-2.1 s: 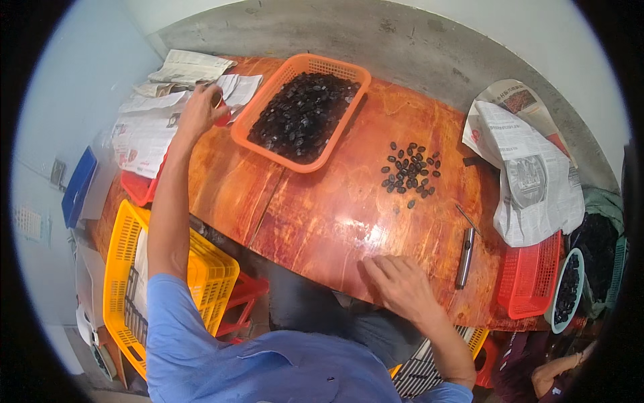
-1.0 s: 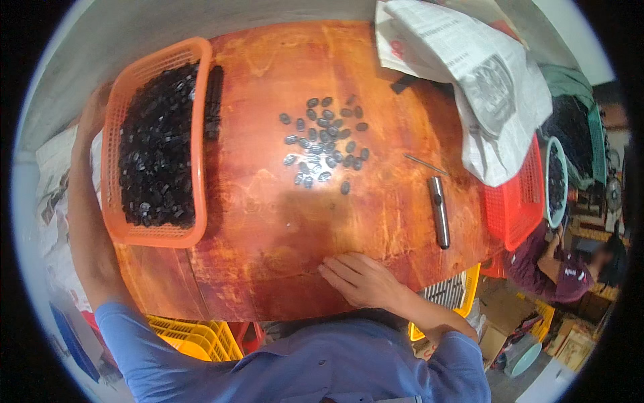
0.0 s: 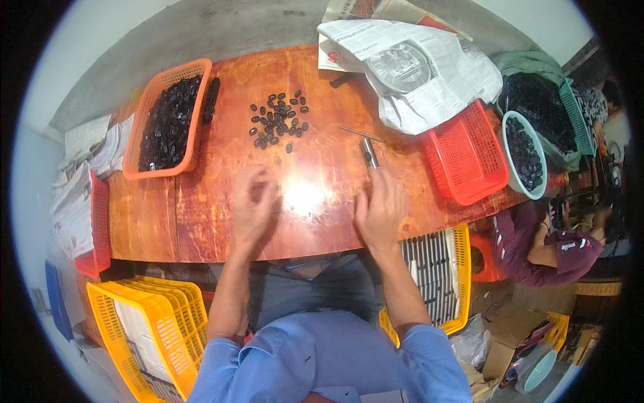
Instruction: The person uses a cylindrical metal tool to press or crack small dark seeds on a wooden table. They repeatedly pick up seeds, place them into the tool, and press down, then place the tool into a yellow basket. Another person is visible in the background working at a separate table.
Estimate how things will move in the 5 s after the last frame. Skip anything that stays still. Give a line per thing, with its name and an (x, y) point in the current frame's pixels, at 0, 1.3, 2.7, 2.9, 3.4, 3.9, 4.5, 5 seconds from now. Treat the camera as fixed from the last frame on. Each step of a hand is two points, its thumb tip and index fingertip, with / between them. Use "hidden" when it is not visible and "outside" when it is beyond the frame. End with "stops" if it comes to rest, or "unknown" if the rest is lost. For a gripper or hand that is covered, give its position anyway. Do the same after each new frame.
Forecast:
gray metal tube: (372, 163) (309, 149) (289, 157) (289, 158) (300, 161) (307, 162) (305, 164) (298, 164)
thin metal pick tool: (360, 134) (360, 134) (361, 126) (353, 137) (350, 134) (321, 148) stops
left hand: (271, 186)/(267, 170) (295, 152)/(302, 139) (278, 143)/(288, 144) (281, 145)/(290, 145) (289, 148)/(299, 146) (294, 149)/(307, 147) (294, 149)/(306, 148) (290, 149)/(295, 145)
right hand: (361, 191)/(372, 171) (301, 177)/(311, 158) (373, 130)/(376, 124) (355, 131)/(350, 123) (349, 130)/(345, 128) (323, 144)/(317, 142) (323, 145)/(319, 144) (319, 145)/(312, 146)

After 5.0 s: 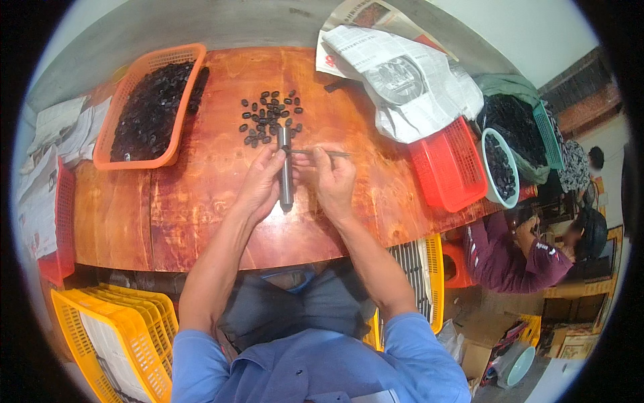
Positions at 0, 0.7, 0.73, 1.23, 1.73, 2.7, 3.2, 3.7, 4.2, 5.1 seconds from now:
gray metal tube: (286, 167) (282, 168) (282, 169) (260, 155) (256, 156) (243, 148) (262, 145) (272, 154) (283, 162) (285, 178)
thin metal pick tool: (320, 152) (319, 150) (319, 149) (358, 141) hidden hidden (366, 155) stops
left hand: (283, 150)/(287, 146) (278, 150)/(283, 149) (278, 150)/(283, 149) (249, 135)/(261, 133) (246, 136)/(257, 133) (227, 131)/(244, 126) (251, 135)/(266, 125) (263, 141)/(275, 133) (275, 148)/(286, 135) (286, 150)/(296, 167)
right hand: (317, 147)/(309, 148) (321, 143)/(311, 145) (322, 142)/(311, 144) (357, 146)/(360, 140) (359, 152)/(362, 149) (334, 156)/(335, 147) (291, 153)/(293, 143) (296, 148)/(298, 137) (290, 154)/(290, 141) (291, 146)/(289, 136)

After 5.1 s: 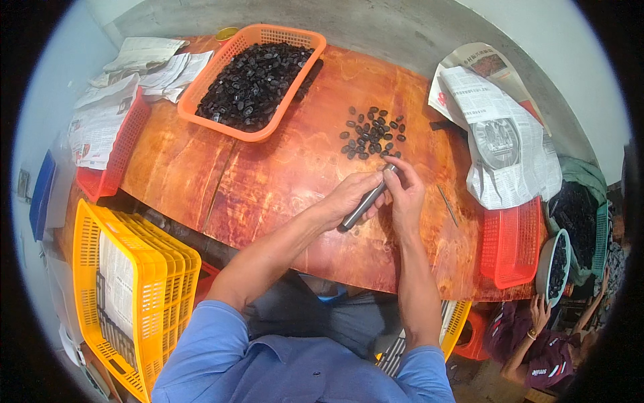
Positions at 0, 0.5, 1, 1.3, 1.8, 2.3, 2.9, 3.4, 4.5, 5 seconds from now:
gray metal tube: (368, 198) (371, 198) (374, 186) (359, 189) (359, 209) (358, 218) (362, 219) (361, 222) (359, 220) (356, 215)
left hand: (379, 173)/(383, 192) (383, 176)/(389, 191) (377, 182)/(381, 190) (365, 197)/(361, 187) (364, 221)/(369, 202) (363, 228)/(371, 210) (362, 230)/(370, 214) (362, 231)/(369, 214) (358, 233)/(364, 217) (357, 188)/(372, 200)
right hand: (386, 171)/(386, 160) (400, 167)/(394, 158) (394, 168)/(389, 157) (386, 178)/(381, 172) (387, 215)/(381, 203) (384, 227)/(385, 215) (369, 183)/(377, 182) (369, 187)/(377, 182) (368, 184)/(382, 176) (404, 169)/(394, 176)

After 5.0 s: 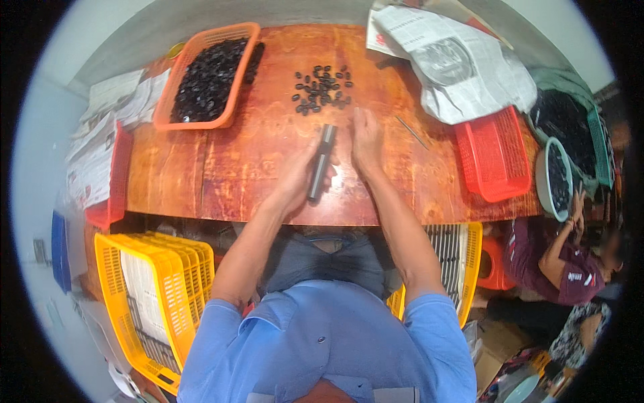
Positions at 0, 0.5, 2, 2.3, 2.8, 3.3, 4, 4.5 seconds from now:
gray metal tube: (322, 163) (323, 171) (112, 297) (140, 316) (146, 314) (145, 313) hidden hidden
left hand: (313, 139)/(334, 147) (323, 152)/(336, 161) (119, 297)/(105, 294) (143, 316)/(137, 315) (147, 318)/(143, 314) (146, 319)/(143, 316) (146, 322)/(137, 317) (98, 275)/(89, 270)
right hand: (355, 111)/(351, 121) (351, 113)/(350, 128) (367, 98)/(370, 111) (375, 97)/(380, 110) (380, 95)/(383, 104) (366, 102)/(371, 106) (359, 118)/(363, 126) (340, 124)/(345, 124)

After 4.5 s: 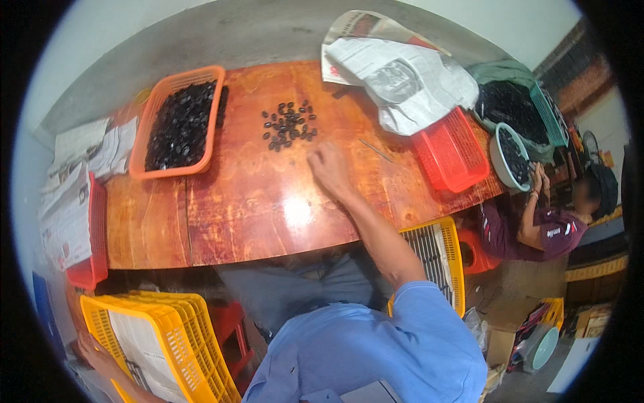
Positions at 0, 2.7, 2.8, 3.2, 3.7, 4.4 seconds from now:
gray metal tube: hidden hidden (389, 284) (410, 280) (404, 203) (353, 173)
right hand: (312, 155)/(315, 154) (395, 284)/(397, 286) (395, 283)/(398, 283) (406, 285)/(411, 288) (414, 210)/(397, 203) (370, 186)/(346, 193)

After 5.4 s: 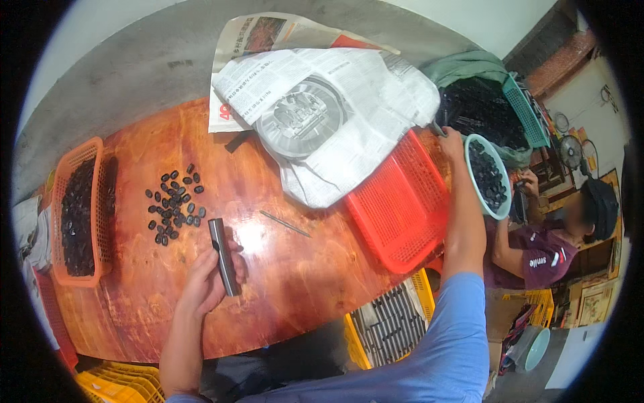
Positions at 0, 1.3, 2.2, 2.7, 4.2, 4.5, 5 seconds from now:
gray metal tube: (223, 257) (216, 252) (190, 240) (173, 235) (166, 223) stops
long black plastic insert: (438, 129) (237, 267) (208, 231) (219, 227) (227, 271) (227, 271) (212, 272)
left hand: (214, 247)/(235, 246) (214, 236)/(230, 241) (187, 226)/(199, 222) (164, 221)/(178, 217) (152, 219)/(166, 205) stops
right hand: (439, 136)/(441, 127) (256, 243)/(244, 224) (221, 258)/(219, 247) (236, 257)/(231, 240) (248, 295)/(250, 283) (243, 292)/(245, 279) (227, 290)/(223, 272)

